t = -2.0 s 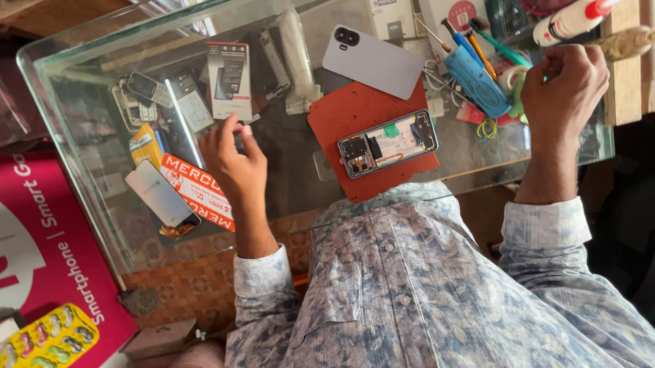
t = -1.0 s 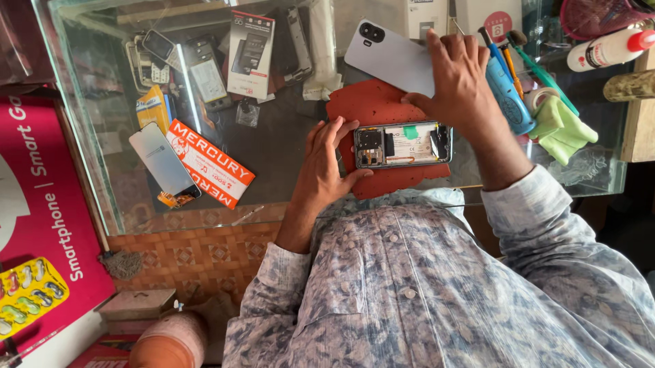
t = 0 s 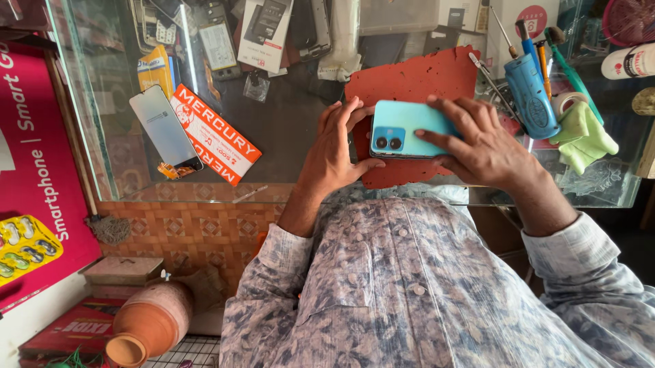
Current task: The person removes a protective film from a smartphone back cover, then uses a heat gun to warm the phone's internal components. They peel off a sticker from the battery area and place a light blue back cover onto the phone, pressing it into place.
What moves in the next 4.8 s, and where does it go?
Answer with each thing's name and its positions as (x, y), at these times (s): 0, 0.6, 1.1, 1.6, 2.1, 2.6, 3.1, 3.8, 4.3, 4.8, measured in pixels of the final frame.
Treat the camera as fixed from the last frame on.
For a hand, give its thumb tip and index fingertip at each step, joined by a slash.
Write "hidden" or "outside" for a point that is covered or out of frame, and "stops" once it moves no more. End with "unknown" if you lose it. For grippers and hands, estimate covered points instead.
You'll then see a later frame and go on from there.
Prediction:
light blue phone back cover: (418, 130) (412, 134) (412, 134) (413, 135) (413, 136) (420, 136) (427, 136) (442, 139) (464, 143) (465, 196)
smartphone body: (409, 155) hidden hidden hidden hidden hidden hidden (437, 140) (458, 138) (453, 189)
left hand: (385, 166)/(355, 101) (383, 164)/(357, 100) (379, 158)/(359, 103) (380, 156)/(362, 104) (381, 156)/(379, 116) (391, 166)/(394, 124) (396, 159)/(404, 131) (414, 138)/(421, 129) (437, 154)/(441, 138) (441, 194)/(462, 170)
right hand: (429, 161)/(416, 129) (425, 169)/(406, 138) (427, 166)/(409, 139) (431, 170)/(409, 143) (430, 168)/(408, 141) (423, 169)/(408, 141) (431, 176)/(413, 137) (449, 154)/(452, 132) (548, 140)/(561, 156) (474, 204)/(490, 178)

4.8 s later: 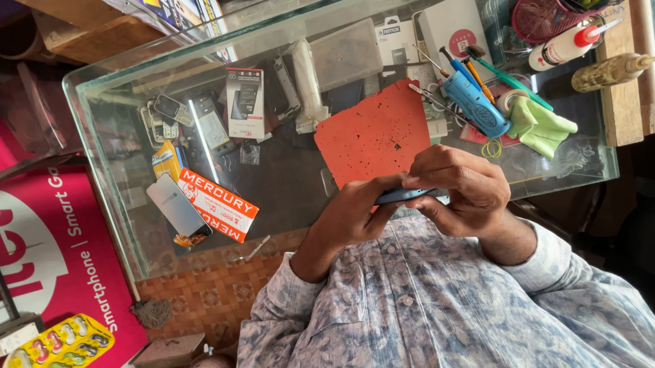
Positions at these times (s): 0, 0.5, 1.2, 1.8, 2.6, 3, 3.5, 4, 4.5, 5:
light blue phone back cover: (403, 196) (410, 199) (410, 223) (406, 214) (393, 190) (398, 188) (399, 199) (410, 201) (391, 183) (392, 170)
smartphone body: (403, 193) (410, 195) (410, 225) (406, 216) (393, 192) (398, 180) (399, 196) (408, 197) (391, 181) (392, 170)
left hand: (398, 201)/(406, 175) (403, 213)/(405, 192) (393, 217)/(406, 192) (392, 213)/(395, 191) (353, 195)/(362, 152) (364, 205)/(359, 178) (374, 212)/(364, 199) (390, 220)/(379, 203) (347, 186)/(350, 178) (354, 180)/(344, 149)
right hand: (405, 201)/(412, 176) (467, 191)/(446, 166) (439, 243)/(439, 210) (420, 234)/(418, 211) (414, 220)/(406, 232) (434, 207)/(456, 172) (419, 199)/(439, 180) (410, 212)/(450, 166) (435, 181)/(441, 143) (448, 139)/(427, 121)

